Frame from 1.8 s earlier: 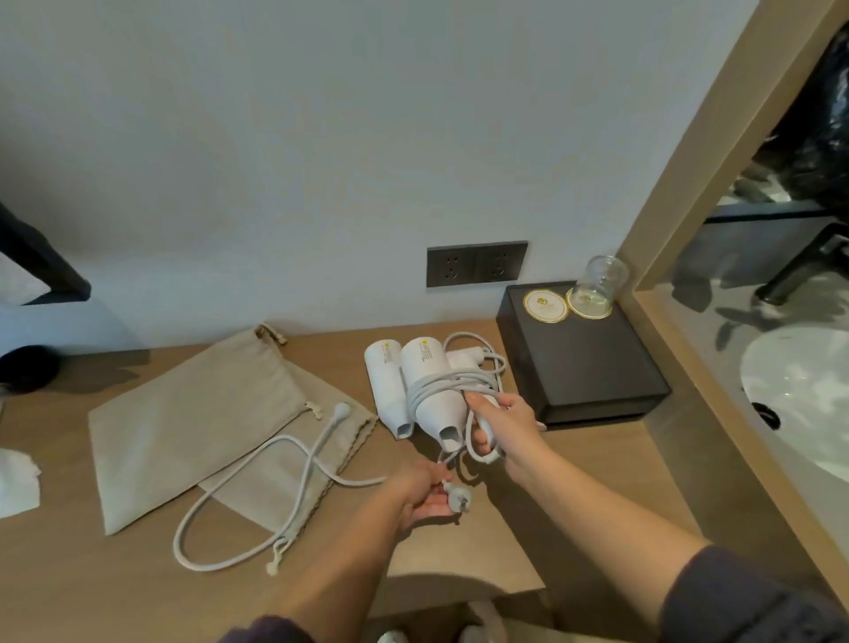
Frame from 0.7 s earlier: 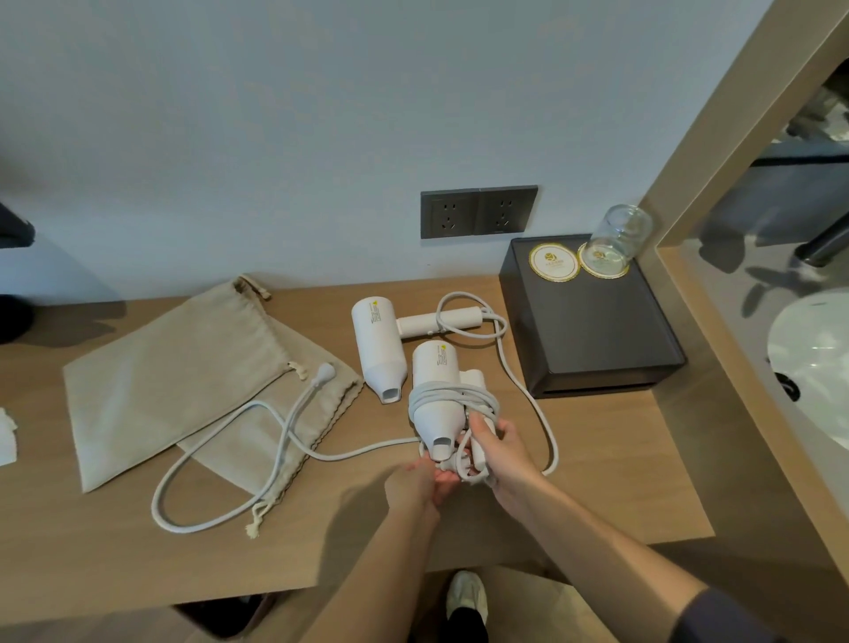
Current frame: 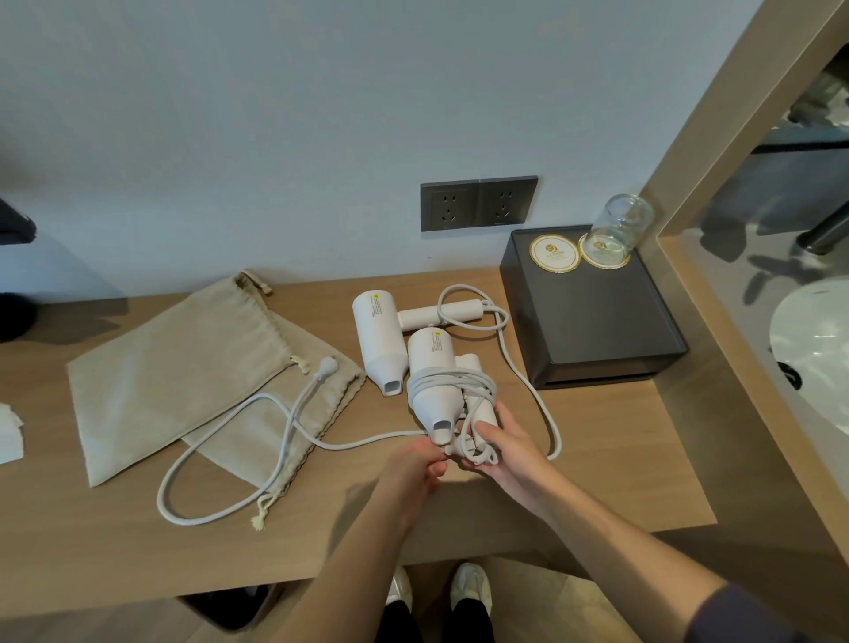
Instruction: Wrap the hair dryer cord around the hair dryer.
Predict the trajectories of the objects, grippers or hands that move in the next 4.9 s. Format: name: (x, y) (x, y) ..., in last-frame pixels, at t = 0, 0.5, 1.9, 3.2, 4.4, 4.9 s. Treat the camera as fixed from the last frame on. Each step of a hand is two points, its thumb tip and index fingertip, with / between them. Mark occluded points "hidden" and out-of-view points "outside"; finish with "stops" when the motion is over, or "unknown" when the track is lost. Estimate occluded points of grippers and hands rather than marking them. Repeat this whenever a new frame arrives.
left hand: (448, 453)/(452, 449) (461, 444)/(461, 452) (441, 464)/(442, 478) (440, 461)/(440, 452) (430, 458)/(446, 445) (445, 459)/(447, 445)
right hand: (473, 427)/(473, 391) (463, 426)/(479, 389) (456, 442)/(466, 403) (450, 445)/(444, 444) stops

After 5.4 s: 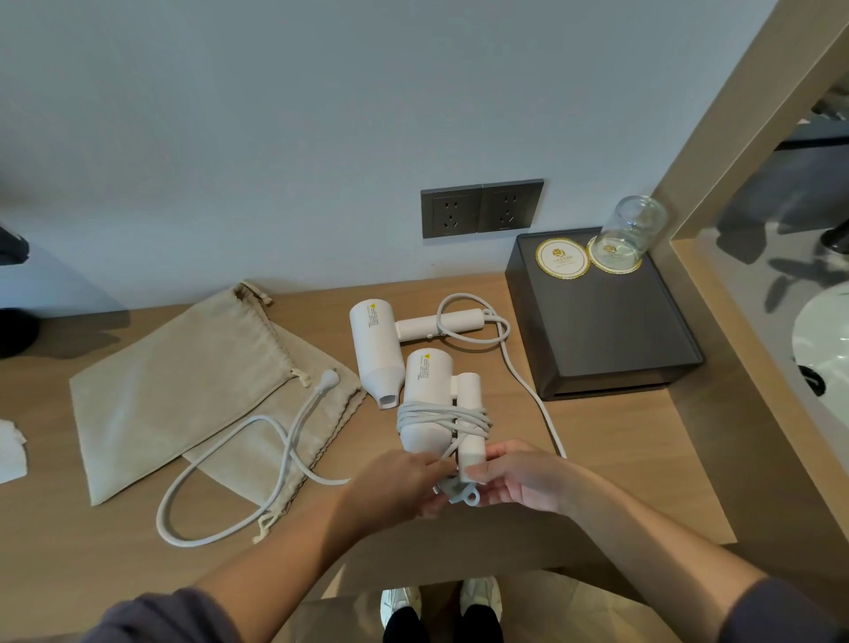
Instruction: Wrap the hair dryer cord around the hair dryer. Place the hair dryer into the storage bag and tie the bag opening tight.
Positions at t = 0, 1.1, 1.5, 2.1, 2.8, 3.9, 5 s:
white folding hair dryer with cord: (439, 408) (429, 417) (425, 424) (436, 423) (438, 405) (399, 398) (253, 533)
beige drawstring storage bag: (179, 387) (179, 387) (179, 387) (179, 387) (179, 387) (166, 392) (203, 388)
left hand: (448, 496)/(453, 480) (399, 474)/(398, 467) (398, 469)/(395, 455) (423, 418)/(415, 421) (280, 375)/(278, 352) (272, 403)/(294, 363) (187, 415)/(171, 416)
right hand: (457, 474)/(450, 468) (467, 463)/(470, 455) (460, 456)/(466, 451) (462, 448)/(481, 418) (477, 420)/(495, 398) (430, 398)/(442, 349) (256, 362)/(243, 364)

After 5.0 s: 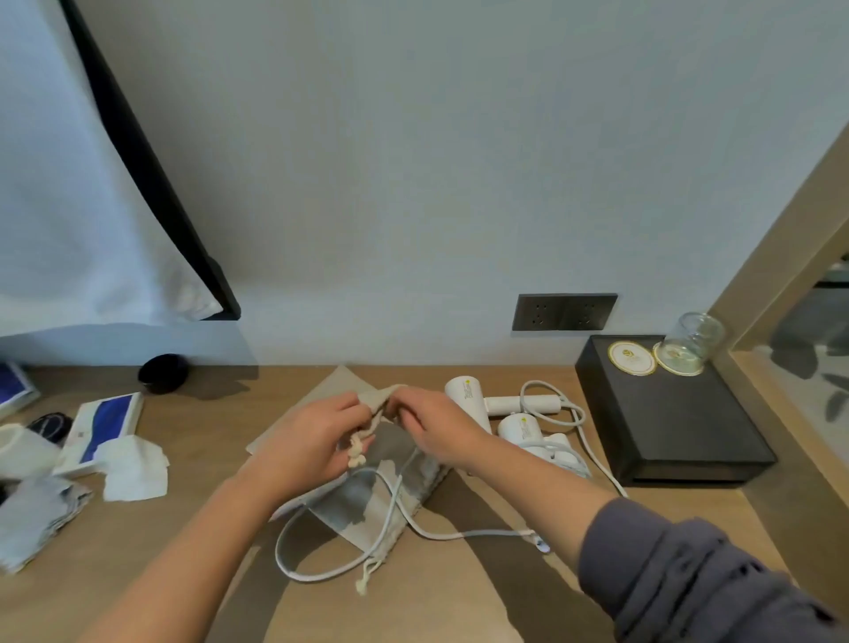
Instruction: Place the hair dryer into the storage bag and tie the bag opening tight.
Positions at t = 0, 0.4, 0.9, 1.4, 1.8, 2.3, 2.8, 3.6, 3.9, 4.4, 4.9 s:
white folding hair dryer with cord: (535, 441) (535, 441) (535, 441) (535, 441) (535, 441) (603, 475) (638, 474) (724, 561) (654, 546) (590, 544) (474, 504)
beige drawstring storage bag: (356, 427) (392, 420) (416, 346) (429, 417) (440, 425) (446, 429) (446, 431) (448, 409) (436, 419) (452, 422) (413, 480)
left hand: (372, 438)/(357, 438) (376, 363)/(368, 352) (373, 317)/(374, 314) (411, 410)/(398, 415) (441, 438)/(425, 455) (440, 451)/(428, 467) (431, 444)/(424, 460) (456, 407)/(444, 395) (472, 412)/(468, 408) (481, 429)/(485, 432) (424, 406)/(437, 405)
right hand: (404, 409)/(390, 411) (455, 373)/(442, 301) (438, 371)/(450, 281) (472, 433)/(472, 368) (584, 472)/(589, 451) (557, 494)/(572, 485) (576, 471)/(583, 491) (588, 468)/(590, 475) (554, 463)/(563, 487) (513, 467)/(527, 487) (436, 451)/(445, 460)

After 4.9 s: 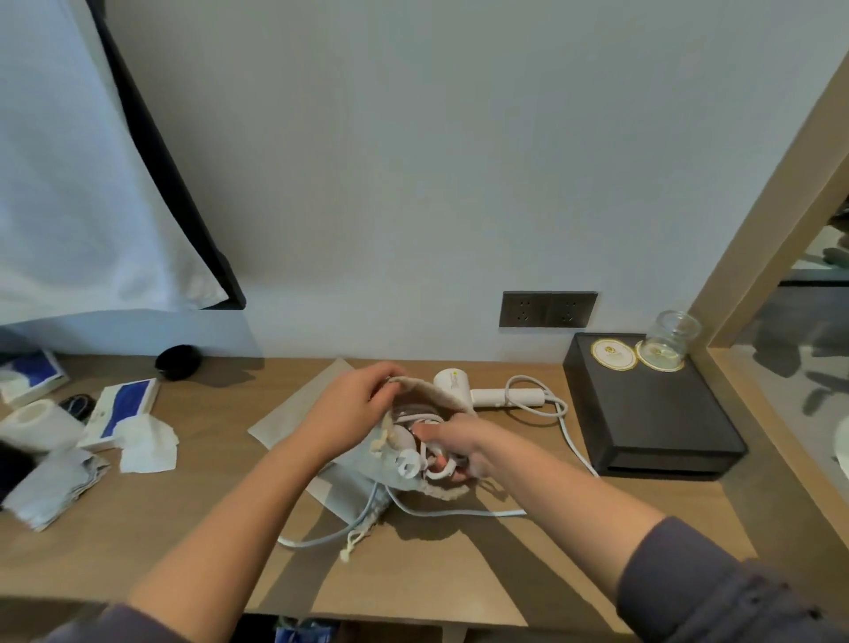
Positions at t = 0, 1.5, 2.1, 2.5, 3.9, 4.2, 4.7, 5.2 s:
white folding hair dryer with cord: (414, 443) hidden (366, 414) hidden hidden hidden hidden hidden
beige drawstring storage bag: (378, 437) (368, 439) (359, 437) (364, 433) (382, 413) (418, 420) (433, 433) (436, 432)
left hand: (397, 381)/(409, 381) (346, 362)/(356, 380) (332, 331)/(324, 361) (331, 341)/(311, 361) (336, 291)/(315, 323) (362, 317)/(325, 334) (327, 335)/(300, 353) (396, 330)/(390, 337)
right hand: (413, 427)/(422, 437) (433, 404)/(444, 393) (437, 375)/(450, 374) (449, 372)/(456, 371) (466, 291)/(477, 311) (503, 296)/(518, 310) (561, 318)/(566, 326) (486, 351)/(513, 380)

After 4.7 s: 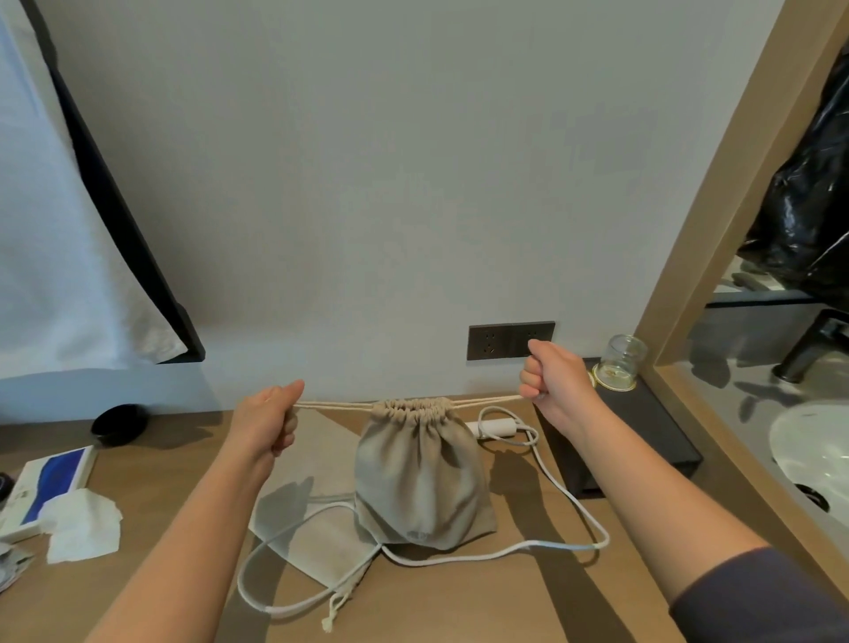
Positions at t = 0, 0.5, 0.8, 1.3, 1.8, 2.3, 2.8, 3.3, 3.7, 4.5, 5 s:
beige drawstring storage bag: (419, 475) (423, 473) (425, 473) (426, 476) (426, 477) (426, 475) (428, 481) (428, 482) (428, 480) (420, 484) (420, 501)
left hand: (301, 382)/(275, 403) (375, 373)/(369, 379) (401, 394)/(376, 435) (379, 399)/(363, 425) (383, 394)/(378, 431) (405, 398)/(400, 425) (409, 395)/(389, 430) (394, 396)/(377, 427) (404, 400)/(379, 434) (371, 408)/(363, 449) (392, 409)/(386, 441)
right hand: (531, 350)/(537, 357) (465, 386)/(492, 413) (448, 395)/(492, 412) (472, 397)/(478, 405) (478, 386)/(502, 413) (468, 420)/(479, 460) (449, 408)/(461, 420) (452, 403)/(462, 414) (446, 407)/(474, 419) (476, 394)/(478, 426) (454, 393)/(441, 420)

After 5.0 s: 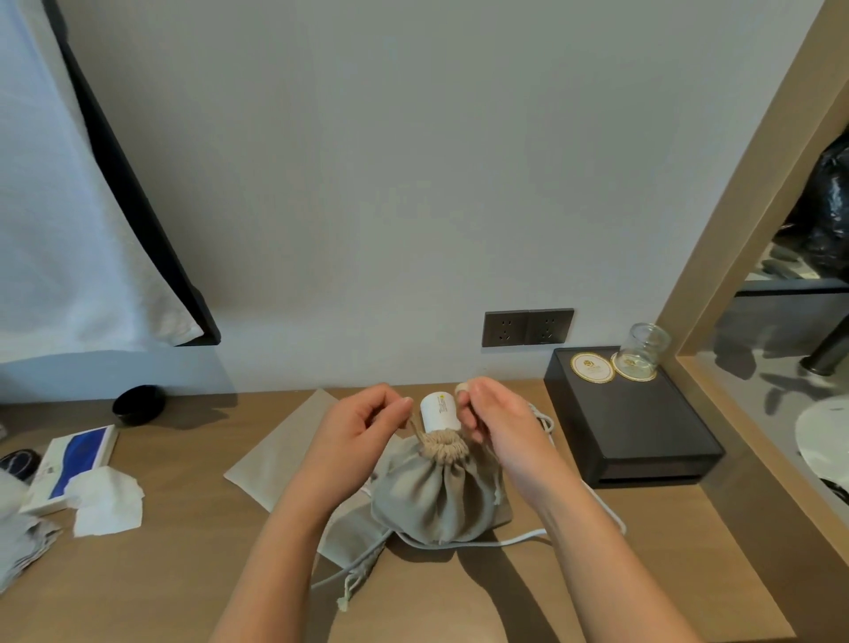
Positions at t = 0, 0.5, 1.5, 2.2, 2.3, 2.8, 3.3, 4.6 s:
beige drawstring storage bag: (438, 491) (431, 501) (420, 499) (431, 492) (433, 493) (434, 487) (434, 482) (435, 495)
left hand: (410, 398)/(404, 430) (441, 381)/(430, 401) (421, 432)/(429, 426) (408, 415)/(411, 421) (408, 414)/(413, 415) (444, 420)/(442, 424) (436, 412)/(440, 415) (419, 416)/(426, 468)
right hand: (473, 382)/(459, 410) (432, 435)/(438, 457) (423, 411)/(435, 445) (438, 403)/(439, 437) (441, 400)/(440, 430) (445, 418)/(435, 414) (445, 405)/(442, 402) (461, 419)/(451, 416)

